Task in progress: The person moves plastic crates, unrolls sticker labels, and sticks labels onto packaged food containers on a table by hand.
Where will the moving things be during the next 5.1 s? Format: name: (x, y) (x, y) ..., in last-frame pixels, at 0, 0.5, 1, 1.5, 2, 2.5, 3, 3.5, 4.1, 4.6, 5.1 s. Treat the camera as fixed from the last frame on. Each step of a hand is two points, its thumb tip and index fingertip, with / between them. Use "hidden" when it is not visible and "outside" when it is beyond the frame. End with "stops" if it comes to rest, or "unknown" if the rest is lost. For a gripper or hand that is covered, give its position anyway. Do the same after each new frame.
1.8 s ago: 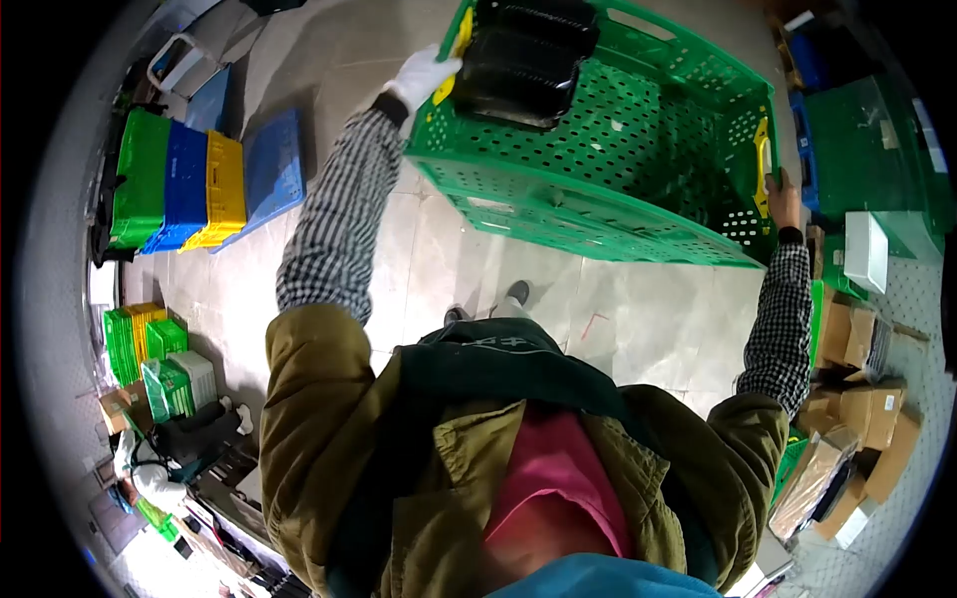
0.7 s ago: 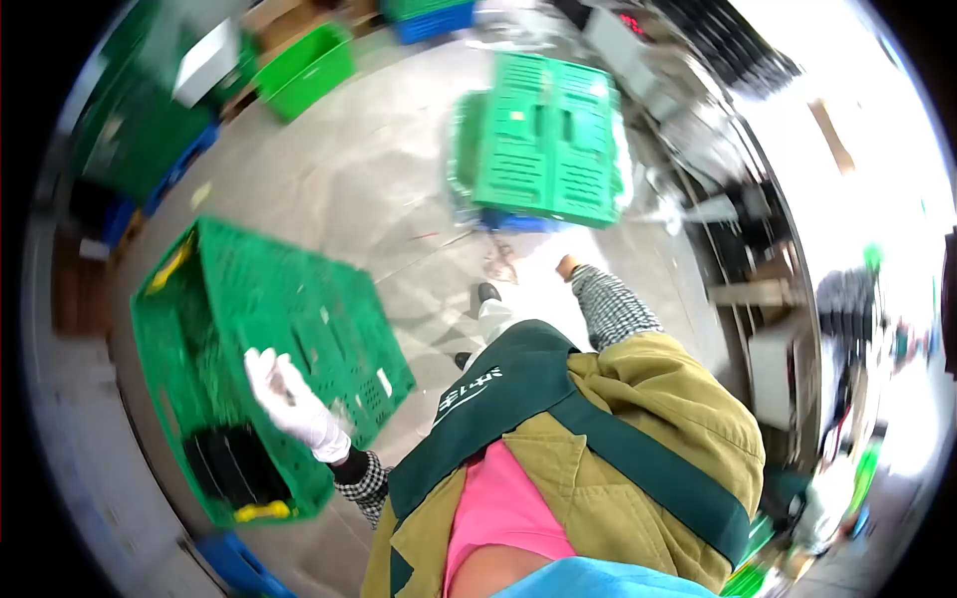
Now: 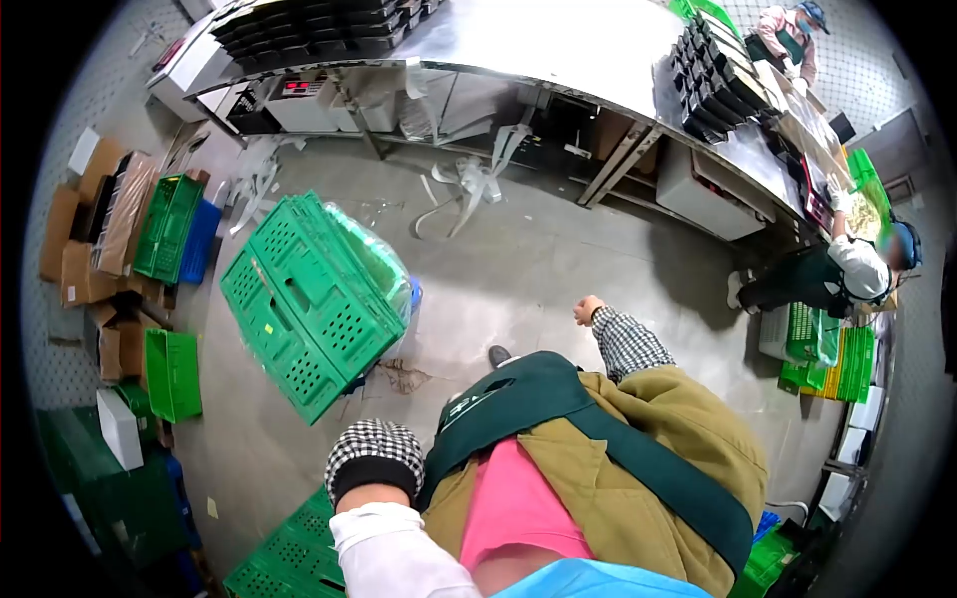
white sheet of round green stickers: hidden hidden hidden (516, 19) (466, 10) (465, 14) (440, 17) (421, 34) (389, 14) (274, 25) outside
left hand: outside (319, 344)/(340, 342) (465, 9)/(470, 3) (456, 14)/(446, 10) (424, 16)/(418, 13) (423, 5)/(422, 4) (424, 27)/(416, 28) (381, 49)/(384, 43) (362, 14)/(355, 16) (251, 44)/(257, 41) (273, 3)/(280, 2)
right hand: (575, 310)/(576, 312) (532, 206)/(534, 208) (555, 66)/(572, 71) (533, 25)/(533, 20) (513, 14)/(510, 11) (496, 8)/(493, 20) (473, 1)/(469, 4) (460, 16)/(456, 14) outside/(405, 2) outside outside

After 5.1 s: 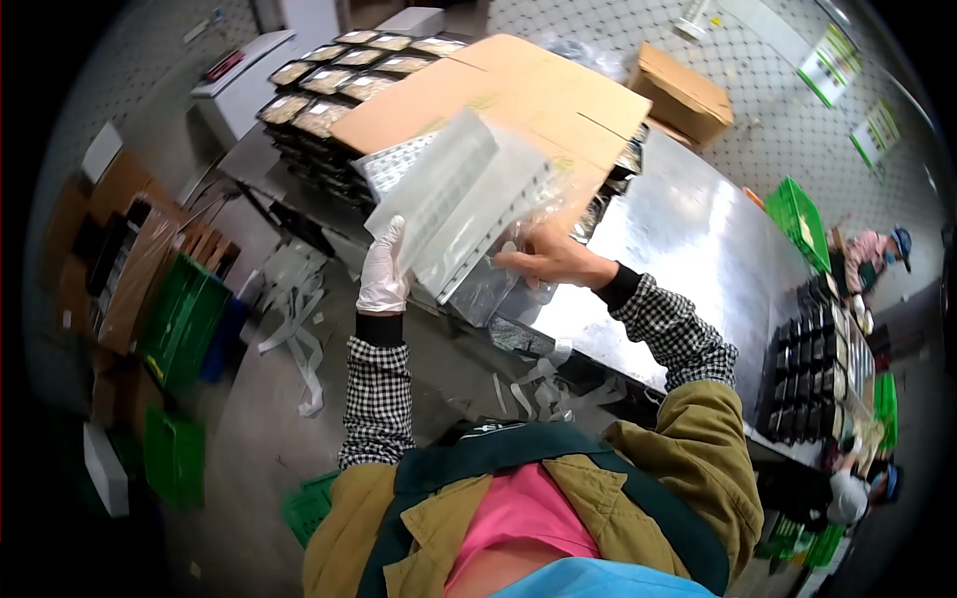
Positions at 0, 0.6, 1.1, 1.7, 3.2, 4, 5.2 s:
white sheet of round green stickers: (434, 187) (312, 208) (278, 181) (435, 92) (393, 257) (263, 431) (200, 206)
clear plastic bag of sticker sheets: (486, 232) (364, 217) (344, 218) (443, 180) (418, 259) (338, 388) (258, 236)
flat brown cardboard sheet: (508, 112) (503, 136) (518, 93) (697, 153) hidden hidden hidden
left hand: (397, 220)/(409, 213) (301, 274)/(319, 248) (303, 285)/(306, 257) (477, 215)/(471, 192) (435, 330)/(424, 310) (264, 469)/(266, 465) (182, 224)/(184, 222)
right hand: (505, 254)/(501, 257) (606, 151)/(606, 158) (647, 74)/(646, 77) (751, 197)/(749, 197) (665, 241)/(650, 243) (337, 370)/(335, 381) (230, 197)/(232, 196)

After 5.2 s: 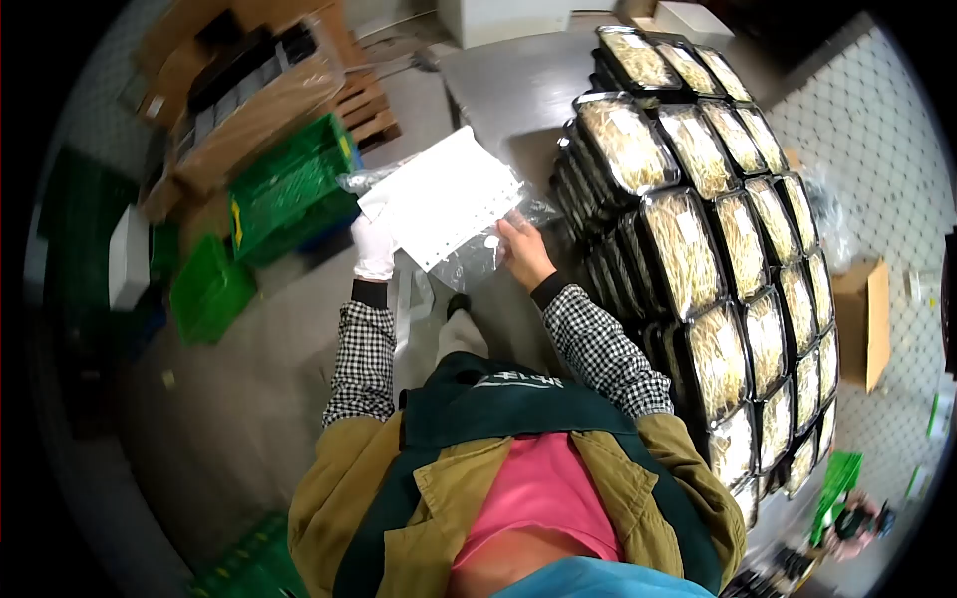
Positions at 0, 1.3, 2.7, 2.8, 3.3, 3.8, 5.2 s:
white sheet of round green stickers: (438, 194) (515, 134) (664, 346) (662, 376) (693, 465) (694, 485) (736, 559)
clear plastic bag of sticker sheets: (481, 244) (548, 88) (548, 88) (548, 88) (548, 88) (548, 88) hidden
left hand: (390, 205)/(395, 202) (487, 114)/(489, 113) (679, 269)/(698, 256) (674, 306)/(686, 308) (678, 450)/(702, 451) (702, 471)/(706, 487) (732, 569)/(729, 575)
right hand: (502, 223)/(499, 211) (579, 239)/(571, 236) (675, 400)/(674, 393) (666, 430)/(668, 424) (646, 472)/(649, 472) (695, 521)/(700, 521) outside

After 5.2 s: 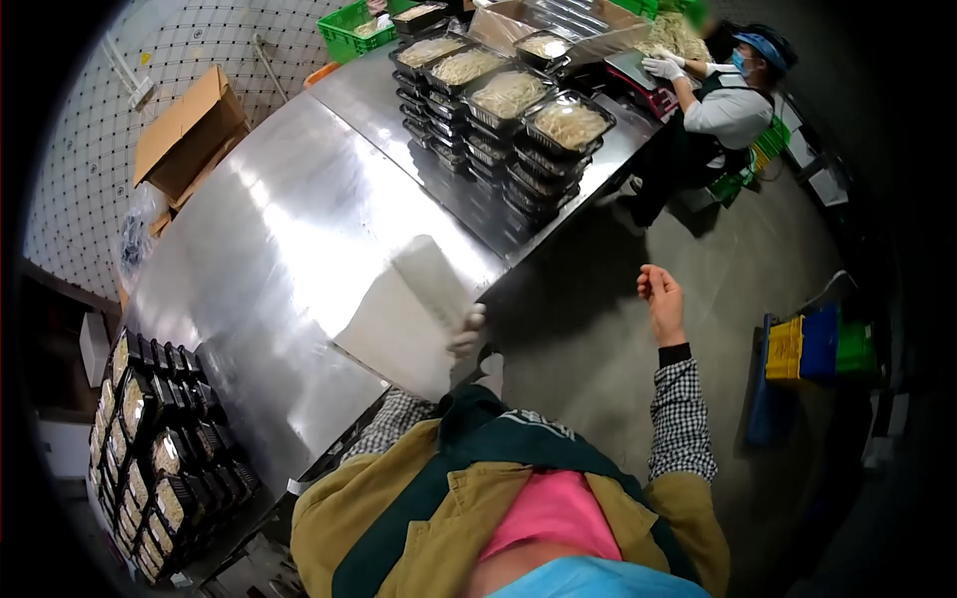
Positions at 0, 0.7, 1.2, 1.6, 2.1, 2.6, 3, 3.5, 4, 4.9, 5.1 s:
white sheet of round green stickers: (411, 317) (504, 306) (576, 298) (582, 294) (590, 286) (587, 298) (589, 312) (536, 318) (514, 322) (599, 350) (597, 375)
stacked row of black bean sprout trays: (496, 120) (497, 140) (481, 149) (485, 150) (472, 144) (463, 146) (414, 190) (373, 232) (341, 229) stops
single black tray of bean sprouts: (544, 46) (544, 46) (544, 46) (544, 46) (544, 46) (544, 46) (544, 46) (544, 46) (544, 46) (595, 12) (497, 24)
left hand: (437, 307)/(453, 301) (513, 272)/(515, 275) (536, 285)/(537, 289) (546, 258)/(548, 262) (541, 263)/(544, 269) (534, 265)/(537, 271) (489, 292)/(493, 297) (446, 315)/(451, 318) (466, 339)/(462, 335) (615, 408)/(602, 406) (608, 442)/(596, 439)
right hand: (652, 271)/(640, 271) (535, 110)/(526, 108) (546, 142)/(539, 141) (561, 146)/(554, 144) (588, 144)/(582, 141) (575, 144)/(568, 139) (423, 130)/(416, 123) (447, 146)/(434, 155) (458, 146)/(453, 138) (606, 9)/(605, 9) (531, 11)/(522, 15)

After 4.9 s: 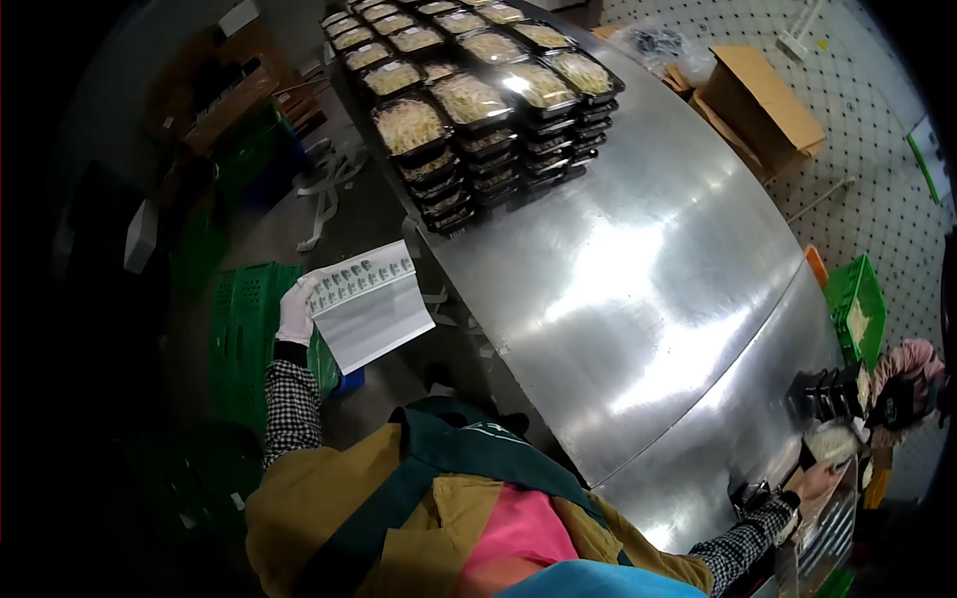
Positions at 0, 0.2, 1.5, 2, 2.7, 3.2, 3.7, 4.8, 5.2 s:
white sheet of round green stickers: (368, 305) (347, 287) (277, 241) (290, 235) (278, 231) (296, 177) (312, 125) (321, 65) (321, 74)
single black tray of bean sprouts: (830, 444) (748, 242) (442, 74) stops
left hand: (314, 279)/(322, 276) (296, 263)/(302, 258) (249, 230)/(255, 230) (261, 219)/(265, 212) (270, 195)/(273, 193) (280, 146)/(283, 146) (291, 95)/(294, 96) (331, 46)/(340, 44) (333, 52)/(339, 55)
right hand: (834, 456)/(836, 460) (782, 281)/(779, 278) (306, 226)/(299, 197) (328, 203)/(343, 203) (276, 206)/(272, 200) (392, 128)/(413, 105) (465, 104)/(498, 104) (327, 50)/(343, 38) (324, 56)/(327, 42)

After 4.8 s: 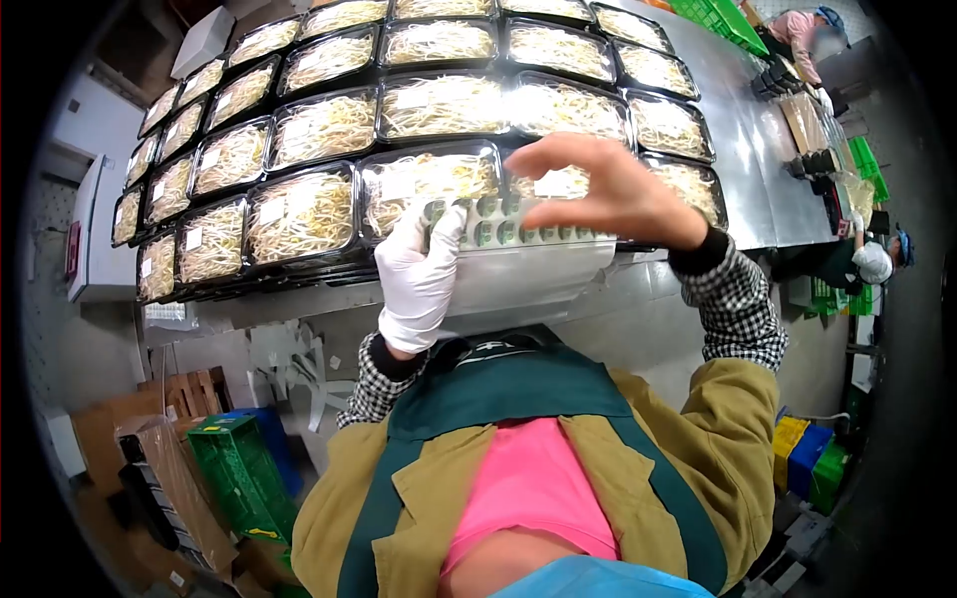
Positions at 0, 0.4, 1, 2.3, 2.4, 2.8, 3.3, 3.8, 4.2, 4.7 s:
white sheet of round green stickers: (523, 254) (525, 266) (548, 277) (493, 227) (478, 225) (482, 286) (399, 342) (386, 293) (409, 325) (424, 374)
left hand: (457, 211)/(458, 192) (473, 217)/(480, 212) (438, 233)/(459, 246) (415, 209)/(422, 184) (400, 207)/(409, 181) (419, 239)/(426, 228) (348, 285)/(353, 229) (309, 268)/(305, 254) (338, 293)/(339, 278) (350, 325)/(343, 322)
right hand: (534, 214)/(519, 167) (525, 233)/(514, 201) (632, 15)/outside (545, 48)/(554, 48) (546, 49)/(558, 43) (414, 196)/(420, 185) (587, 113)/(602, 106) (490, 293)/(502, 282) (507, 330)/(511, 324) (505, 358)/(489, 342)

